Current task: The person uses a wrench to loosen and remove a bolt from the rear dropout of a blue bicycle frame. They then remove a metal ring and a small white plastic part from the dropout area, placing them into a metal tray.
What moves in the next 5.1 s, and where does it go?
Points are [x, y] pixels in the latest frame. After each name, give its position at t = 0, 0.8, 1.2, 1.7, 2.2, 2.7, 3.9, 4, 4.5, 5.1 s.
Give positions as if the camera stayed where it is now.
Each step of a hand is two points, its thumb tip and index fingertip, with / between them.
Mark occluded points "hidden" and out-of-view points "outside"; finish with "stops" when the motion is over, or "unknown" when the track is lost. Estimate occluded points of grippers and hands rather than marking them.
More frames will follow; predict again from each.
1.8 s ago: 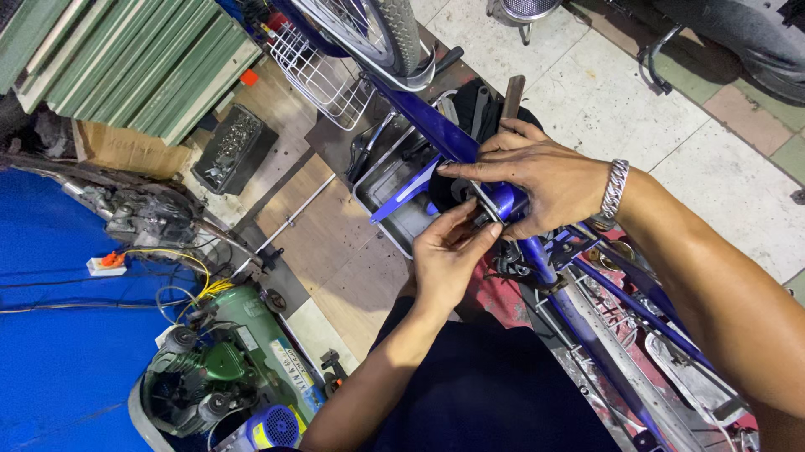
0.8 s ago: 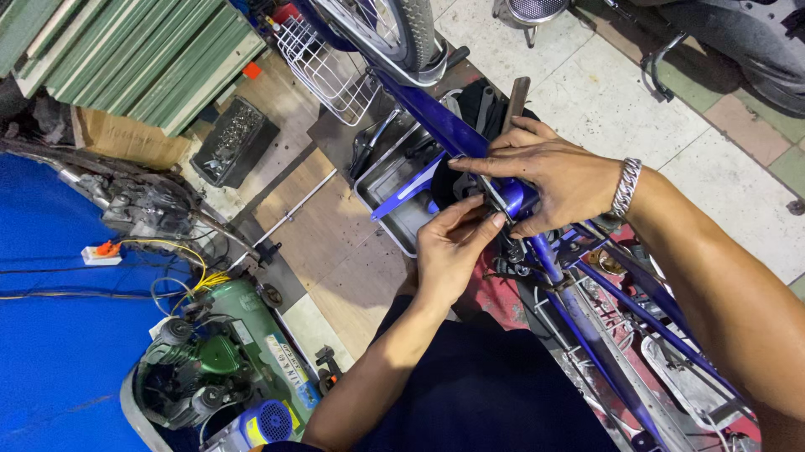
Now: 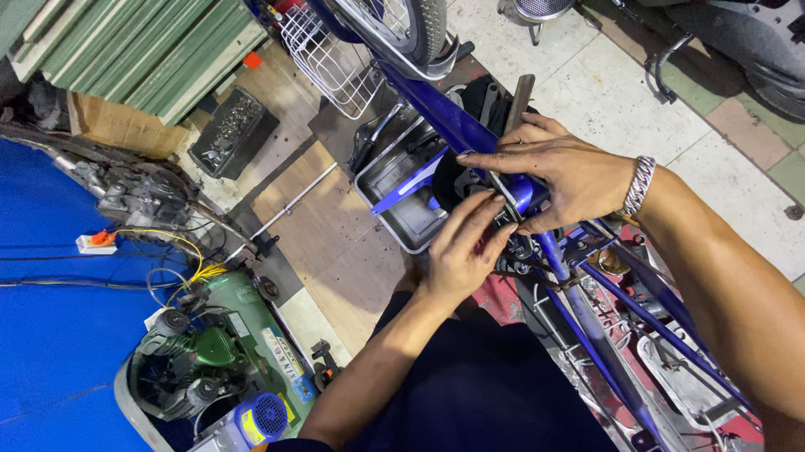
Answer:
metal lock ring: [501, 212] [461, 229] [493, 208] [497, 206] [501, 212] stops
left hand: [514, 224]/[500, 195] [464, 246]/[447, 226] [501, 224]/[488, 191] [499, 214]/[492, 194] [491, 204]/[497, 207] [512, 225]/[495, 193] [508, 217]/[499, 203] [506, 218]/[492, 199] [496, 212]/[496, 201] [501, 219]/[496, 201]
right hand: [529, 239]/[461, 160] [529, 243]/[460, 161] [526, 240]/[459, 163] [529, 238]/[460, 164] [527, 241]/[457, 150] [532, 233]/[468, 141] stops

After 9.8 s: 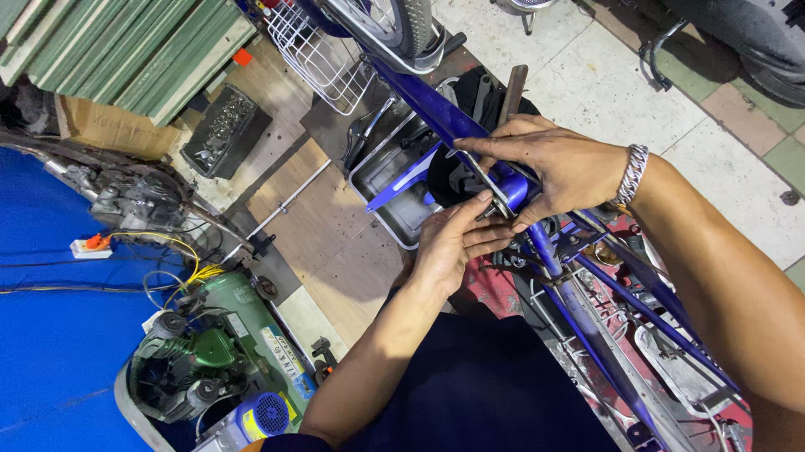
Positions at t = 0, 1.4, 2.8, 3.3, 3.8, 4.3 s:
left hand: [482, 197]/[493, 205] [503, 217]/[481, 187] [503, 220]/[495, 198] [501, 216]/[480, 189] [497, 214]/[488, 190] [499, 216]/[488, 188]

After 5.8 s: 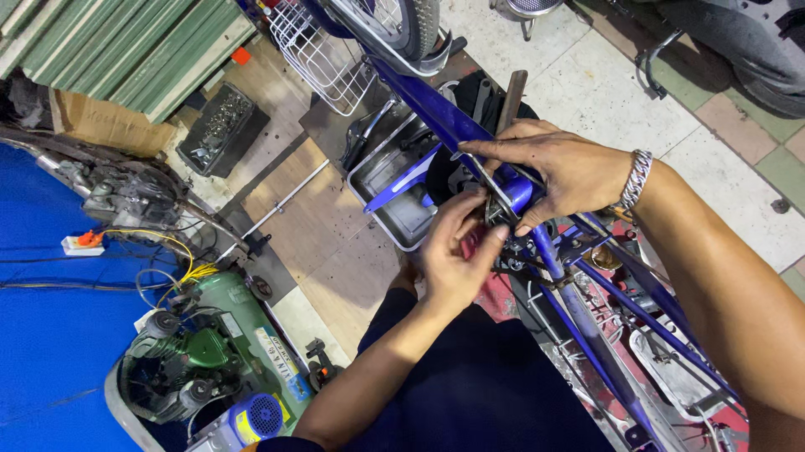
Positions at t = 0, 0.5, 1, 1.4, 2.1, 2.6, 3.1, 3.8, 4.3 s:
metal lock ring: [493, 213] [482, 218] [483, 211] [483, 208] [502, 203] [505, 201] [510, 207] stops
left hand: [501, 232]/[483, 201] [488, 235]/[484, 205] [481, 223]/[477, 194] [489, 224]/[477, 194] [510, 221]/[491, 191] [511, 214]/[497, 191] [508, 208]/[502, 195] [497, 200]/[505, 207] [493, 198]/[503, 207]
right hand: [527, 236]/[458, 143] [521, 239]/[456, 146] [513, 230]/[449, 136] [504, 227]/[439, 132] [530, 232]/[467, 145] [539, 235]/[476, 143] stops

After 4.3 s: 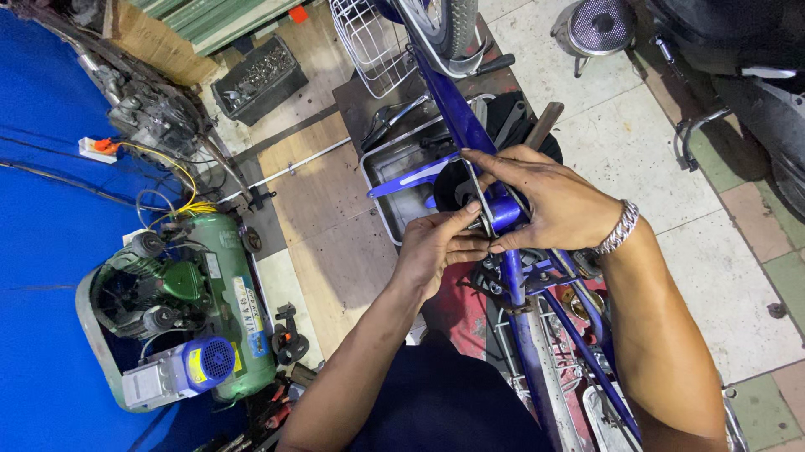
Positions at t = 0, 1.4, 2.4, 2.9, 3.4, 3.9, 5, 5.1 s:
left hand: [471, 207]/[480, 221] [490, 236]/[479, 202] [488, 231]/[484, 205] [493, 237]/[480, 202] [487, 231]/[479, 204] [486, 230]/[480, 204] [492, 238]/[478, 210] [492, 243]/[482, 214]

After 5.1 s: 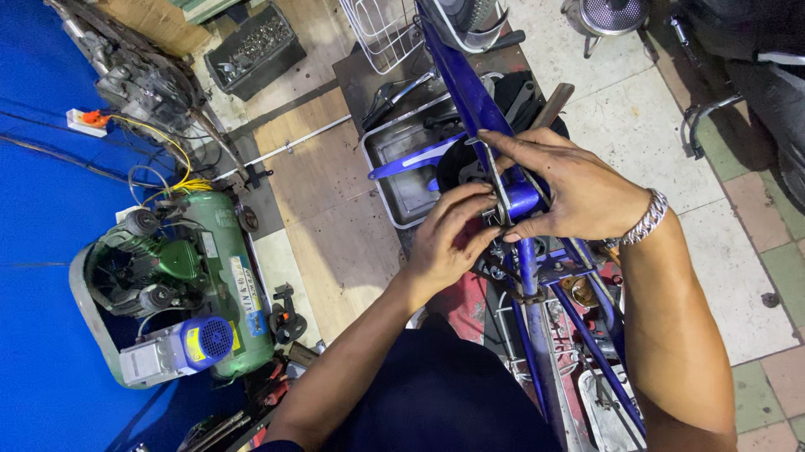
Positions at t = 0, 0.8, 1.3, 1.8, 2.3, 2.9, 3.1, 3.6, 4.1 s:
metal lock ring: [497, 211] [495, 208] [494, 209] [498, 217] [476, 179] [455, 196] [439, 186] [430, 186] [436, 182]
left hand: [500, 231]/[492, 201] [497, 226]/[489, 191] [495, 226]/[486, 193] [500, 230]/[495, 198] [462, 193]/[469, 153] [441, 163]/[457, 141] [436, 154]/[444, 138] [427, 158]/[442, 144] [430, 151]/[447, 141]
right hand: [514, 247]/[483, 130] [510, 248]/[481, 132] [512, 252]/[480, 135] [508, 248]/[488, 133] [469, 244]/[484, 239] [445, 192]/[458, 211] [424, 174]/[440, 203] [428, 172]/[440, 204] [431, 168]/[441, 202]

